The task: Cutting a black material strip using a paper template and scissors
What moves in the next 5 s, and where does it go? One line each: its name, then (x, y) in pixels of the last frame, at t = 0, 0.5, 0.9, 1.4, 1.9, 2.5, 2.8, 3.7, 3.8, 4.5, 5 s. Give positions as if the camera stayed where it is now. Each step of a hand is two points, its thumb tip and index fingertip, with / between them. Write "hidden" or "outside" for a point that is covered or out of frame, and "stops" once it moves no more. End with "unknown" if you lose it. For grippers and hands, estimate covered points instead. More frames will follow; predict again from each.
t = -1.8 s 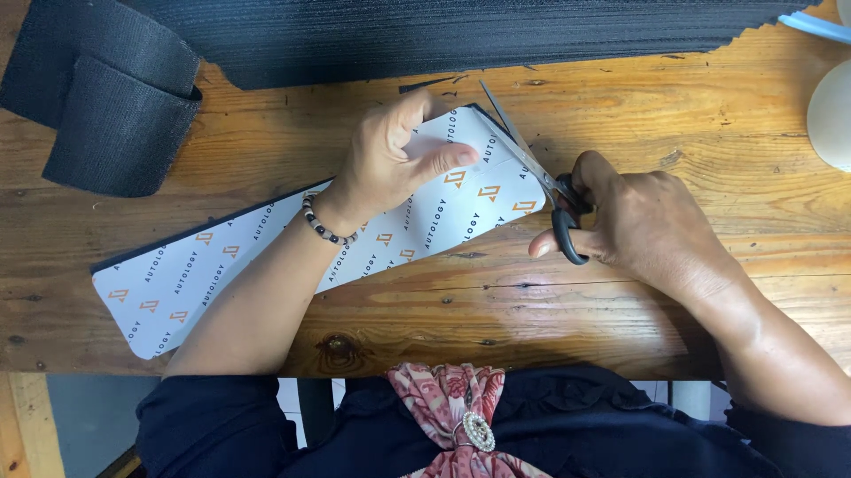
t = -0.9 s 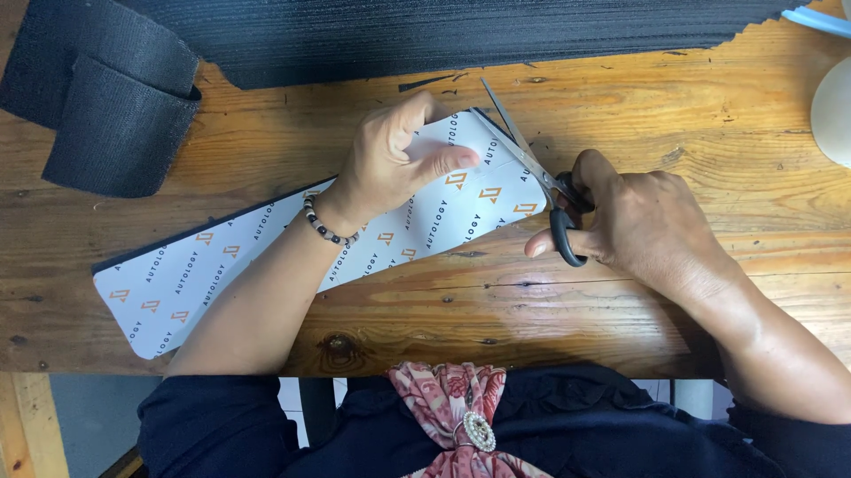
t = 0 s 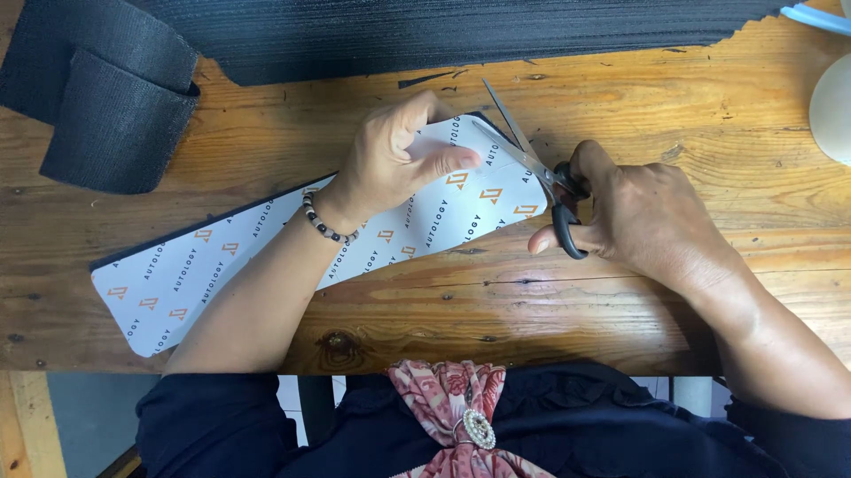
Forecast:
right hand: (533, 246)/(590, 180) (535, 245)/(595, 186) (533, 239)/(593, 184) (538, 240)/(593, 181) (532, 247)/(589, 181) (530, 240)/(588, 184) (529, 240)/(586, 181) (526, 240)/(587, 183) (525, 238)/(586, 182) stops

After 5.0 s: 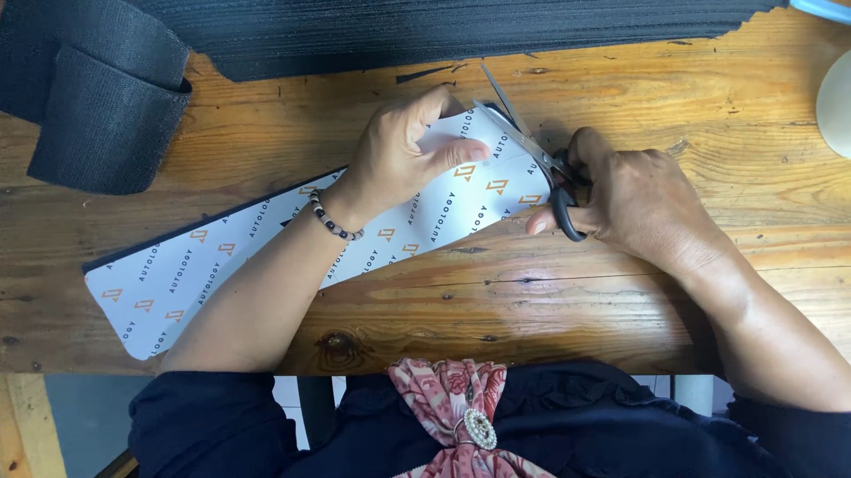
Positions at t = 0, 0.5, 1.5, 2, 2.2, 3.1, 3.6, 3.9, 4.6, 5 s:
black-handled scissors: (547, 161) (545, 160) (546, 161) (545, 159) (546, 159) (585, 147) (610, 196) (621, 207) (576, 185) (557, 170)
left hand: (489, 152)/(464, 140) (488, 150)/(463, 136) (489, 151)/(471, 132) (491, 151)/(486, 123) (491, 152)/(481, 127) (492, 156)/(487, 124) (491, 157)/(485, 122) (490, 157)/(480, 128) (491, 158)/(486, 130) (494, 164)/(493, 120)
right hand: (530, 232)/(585, 170) (528, 229)/(584, 170) (529, 228)/(586, 170) (531, 233)/(584, 167) (530, 232)/(584, 169) (612, 206)/(590, 182) (626, 273)/(642, 219) (648, 272)/(650, 235) (602, 236)/(593, 222) (576, 229)/(592, 198)

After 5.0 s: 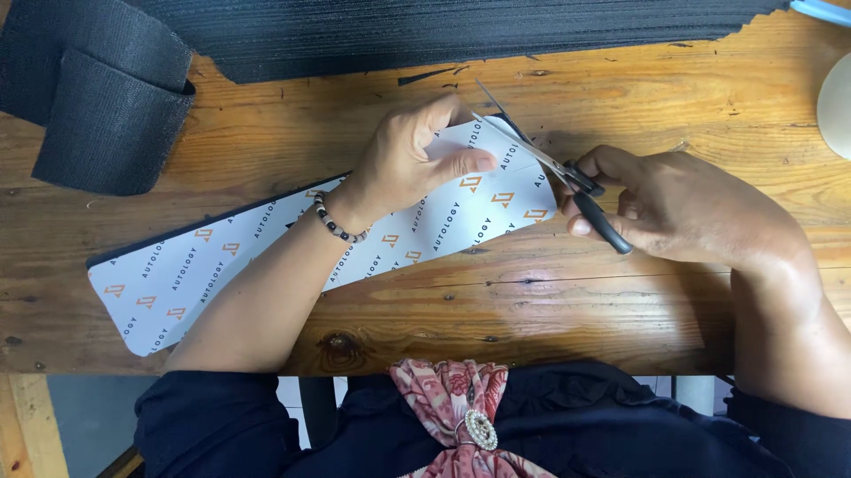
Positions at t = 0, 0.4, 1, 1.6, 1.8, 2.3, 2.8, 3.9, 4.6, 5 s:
black-handled scissors: (557, 170) (545, 161) (540, 157) stops
right hand: (576, 229)/(593, 197) (552, 225)/(569, 180) (542, 231)/(578, 178) (543, 227)/(576, 179) (542, 223)/(576, 178) (543, 224)/(578, 171) (542, 220)/(579, 176) (538, 221)/(580, 172) (538, 224)/(572, 170) (538, 222)/(572, 170)

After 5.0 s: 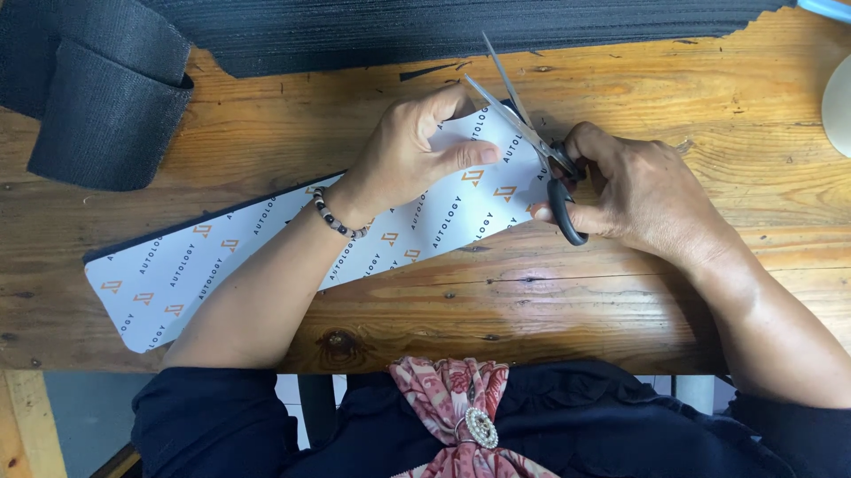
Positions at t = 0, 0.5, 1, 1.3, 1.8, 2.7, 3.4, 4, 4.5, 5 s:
left hand: (500, 154)/(494, 129) (499, 152)/(484, 133) (502, 154)/(485, 136) (500, 154)/(481, 137) (499, 152)/(461, 141) (502, 154)/(483, 137) (502, 155)/(456, 141) (502, 157)/(488, 135) (502, 156)/(479, 140) (502, 159)/(451, 142)

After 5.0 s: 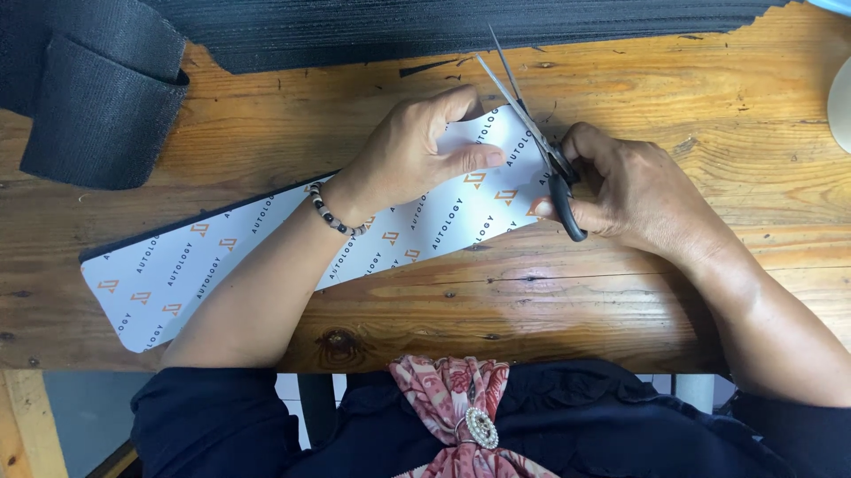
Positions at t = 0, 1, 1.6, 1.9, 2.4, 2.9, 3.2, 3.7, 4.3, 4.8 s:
black-handled scissors: (545, 146) (547, 144) (548, 142) (548, 140) (552, 144) (557, 142) (559, 143) (564, 145) (567, 146) (571, 141)
left hand: (503, 157)/(451, 139) (503, 156)/(462, 138) (506, 159)/(488, 133) (506, 159)/(491, 133) (509, 163)/(505, 135) (508, 166)/(496, 139) (509, 166)/(477, 152) (512, 163)/(508, 128) (509, 155)/(479, 120) (504, 141)/(488, 119)
right hand: (541, 215)/(573, 175) (545, 209)/(581, 175) (546, 209)/(581, 168) (550, 206)/(582, 171) (558, 208)/(590, 176) (566, 209)/(591, 167) (572, 210)/(598, 171) (572, 203)/(599, 178) (571, 193)/(588, 181) (577, 191)/(601, 173)

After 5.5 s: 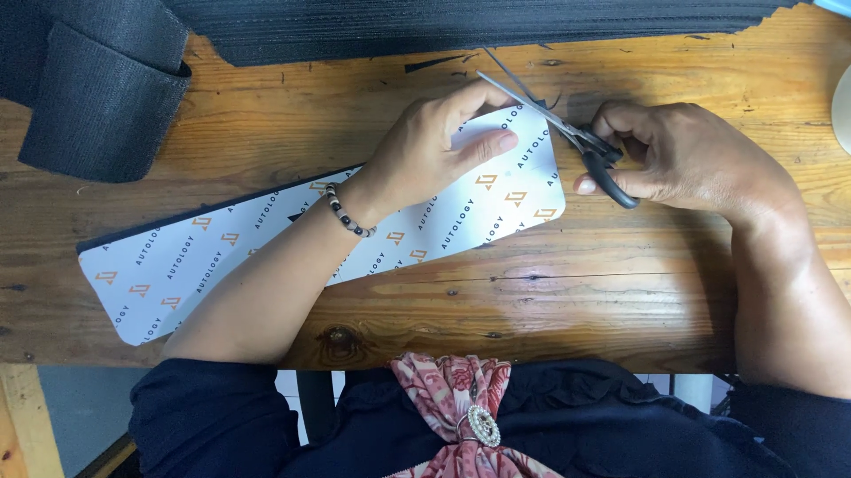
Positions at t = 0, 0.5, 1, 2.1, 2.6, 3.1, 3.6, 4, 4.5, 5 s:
black-handled scissors: (570, 131) (575, 142) (567, 129) (598, 152) (614, 142) (621, 169) (652, 183) (643, 188) (567, 135) (571, 139)
left hand: (513, 140)/(509, 116) (512, 141)/(522, 111) (511, 138)/(518, 113) (511, 145)/(529, 134) (508, 127)/(519, 114) (506, 115)/(515, 115) (504, 110)/(504, 127) (505, 113)/(513, 117) (507, 113)/(493, 138) (506, 120)/(511, 127)
right hand: (584, 191)/(608, 164) (591, 195)/(594, 180) (577, 199)/(594, 158) (623, 195)/(608, 200) (639, 194)/(625, 177) (649, 194)/(634, 209) (694, 230)/(665, 224) (684, 235)/(657, 230) (577, 187)/(576, 186) (600, 182)/(576, 196)

